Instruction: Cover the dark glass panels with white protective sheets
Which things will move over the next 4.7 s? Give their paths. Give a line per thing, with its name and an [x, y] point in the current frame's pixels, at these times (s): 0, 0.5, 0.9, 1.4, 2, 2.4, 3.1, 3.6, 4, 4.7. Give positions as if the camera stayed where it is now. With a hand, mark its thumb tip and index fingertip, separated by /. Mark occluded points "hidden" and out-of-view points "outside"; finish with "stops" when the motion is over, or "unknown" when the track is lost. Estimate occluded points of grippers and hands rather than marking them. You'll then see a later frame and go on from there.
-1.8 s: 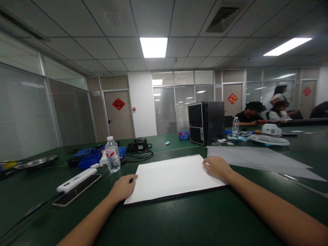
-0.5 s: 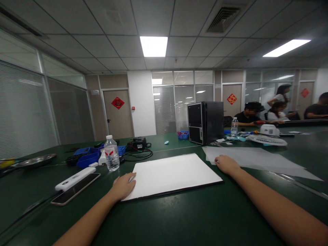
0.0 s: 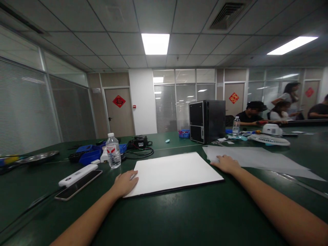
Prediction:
translucent film sheet: [250, 156] [249, 156] [236, 155] [209, 163] [188, 168] [181, 169] [173, 172] stops
translucent film sheet: [259, 160] [259, 160] [259, 160] [259, 160] [259, 160] [259, 160] [259, 160] [259, 160] [260, 160] [248, 164]
right hand: [211, 162]/[217, 158] [213, 162]/[216, 158] [212, 150]/[212, 152] [210, 160]/[211, 162] [207, 156]/[206, 156] [206, 157]/[204, 157] [203, 166]/[201, 166] [213, 161]/[217, 159] [213, 163]/[219, 162] [210, 153]/[211, 156]

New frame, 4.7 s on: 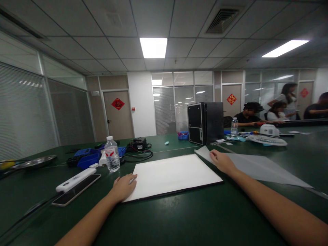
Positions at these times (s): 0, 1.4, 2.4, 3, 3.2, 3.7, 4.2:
translucent film sheet: [246, 165] [185, 170] [172, 175] stops
right hand: [209, 155]/[210, 157] [206, 161]/[206, 160] [200, 168]/[198, 166] [201, 169]/[200, 169] [201, 169]/[200, 169] [201, 169]/[200, 169] [205, 163]/[205, 165]

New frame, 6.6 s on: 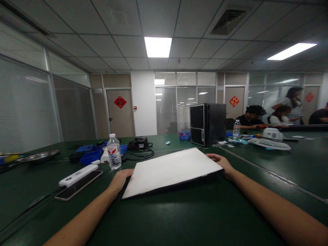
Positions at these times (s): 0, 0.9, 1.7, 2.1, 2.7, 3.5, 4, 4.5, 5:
dark glass panel: [172, 173] [174, 168] [175, 169] [179, 166] [237, 152] [248, 157] [216, 158] [171, 180] [171, 179]
opaque white sheet: [172, 170] [174, 164] [175, 166] [179, 162] [256, 176] [252, 175] stops
translucent film sheet: [172, 169] [174, 164] [175, 165] [179, 162] hidden hidden hidden hidden hidden
left hand: [135, 169]/[134, 168] [133, 176]/[136, 168] [135, 173]/[142, 168] [141, 173]/[143, 163] [129, 176]/[126, 172] [129, 177]/[126, 173] [129, 177]/[126, 173] [130, 173]/[127, 172] [139, 180]/[140, 174]
right hand: [209, 163]/[206, 156] [211, 163]/[210, 161] [182, 178]/[175, 170] [194, 164]/[189, 163] [232, 144]/[231, 139] [232, 144]/[229, 144] [200, 151]/[196, 152] [167, 204]/[165, 200] [210, 163]/[210, 157]

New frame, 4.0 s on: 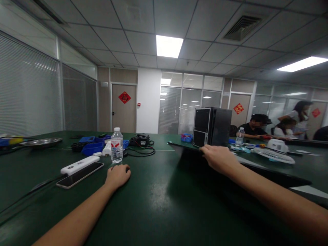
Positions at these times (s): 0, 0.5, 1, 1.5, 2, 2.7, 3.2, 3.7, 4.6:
dark glass panel: [223, 163] [176, 180] stops
opaque white sheet: [274, 178] [274, 178] [274, 178] [258, 181] [259, 180] [267, 183] stops
greyish frosted sheet: hidden hidden hidden hidden [252, 181] [199, 172] [177, 176] [173, 176] [172, 176]
left hand: [132, 172]/[129, 168] [133, 168]/[129, 167] [141, 176]/[143, 170] [139, 176]/[139, 170] [139, 176]/[139, 172] [140, 176]/[141, 171] [141, 177]/[142, 171] [142, 176]/[142, 171] [140, 174]/[139, 170]
right hand: [207, 155]/[203, 154] [171, 204]/[168, 200] [214, 168]/[214, 161] [218, 163]/[218, 164] [221, 167]/[222, 168] [200, 173]/[199, 172] [198, 173]/[198, 172] [200, 170]/[200, 170] [221, 169]/[221, 165]

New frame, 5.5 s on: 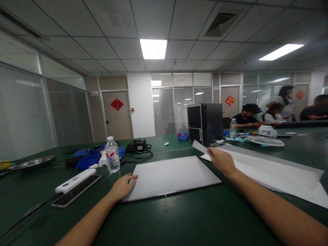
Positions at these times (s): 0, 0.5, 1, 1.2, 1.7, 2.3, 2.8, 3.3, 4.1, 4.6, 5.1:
opaque white sheet: [254, 170] [254, 170] [254, 170] [254, 170] [254, 170] [254, 170] [255, 171] [247, 169] [192, 169] [178, 174] [172, 176]
translucent film sheet: [246, 164] [189, 170] [175, 173] [174, 173] [171, 177] [170, 178] [169, 178] [169, 178] [169, 178] hidden hidden
right hand: [209, 152]/[208, 152] [193, 167]/[192, 164] [190, 174]/[188, 172] [194, 173]/[192, 171] [191, 176]/[189, 173] [191, 176]/[189, 174] [214, 165]/[216, 162] [208, 155]/[209, 156] [193, 170]/[191, 167] [194, 169]/[192, 164] [199, 165]/[196, 160]

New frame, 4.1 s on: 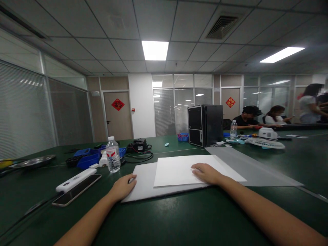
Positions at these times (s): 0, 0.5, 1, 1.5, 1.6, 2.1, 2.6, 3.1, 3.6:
opaque white sheet: [192, 170] [178, 175] [172, 177] stops
translucent film sheet: [248, 167] [248, 167] [248, 167] [245, 168] [245, 169] [232, 165] [179, 171] [179, 172] [174, 176]
right hand: [193, 172]/[191, 168] [194, 170]/[192, 166] [199, 167]/[196, 161] [216, 167]/[218, 164] [216, 167]/[218, 164] [210, 163]/[211, 158] [194, 181]/[187, 169] [192, 185]/[186, 175] [190, 192]/[184, 178]

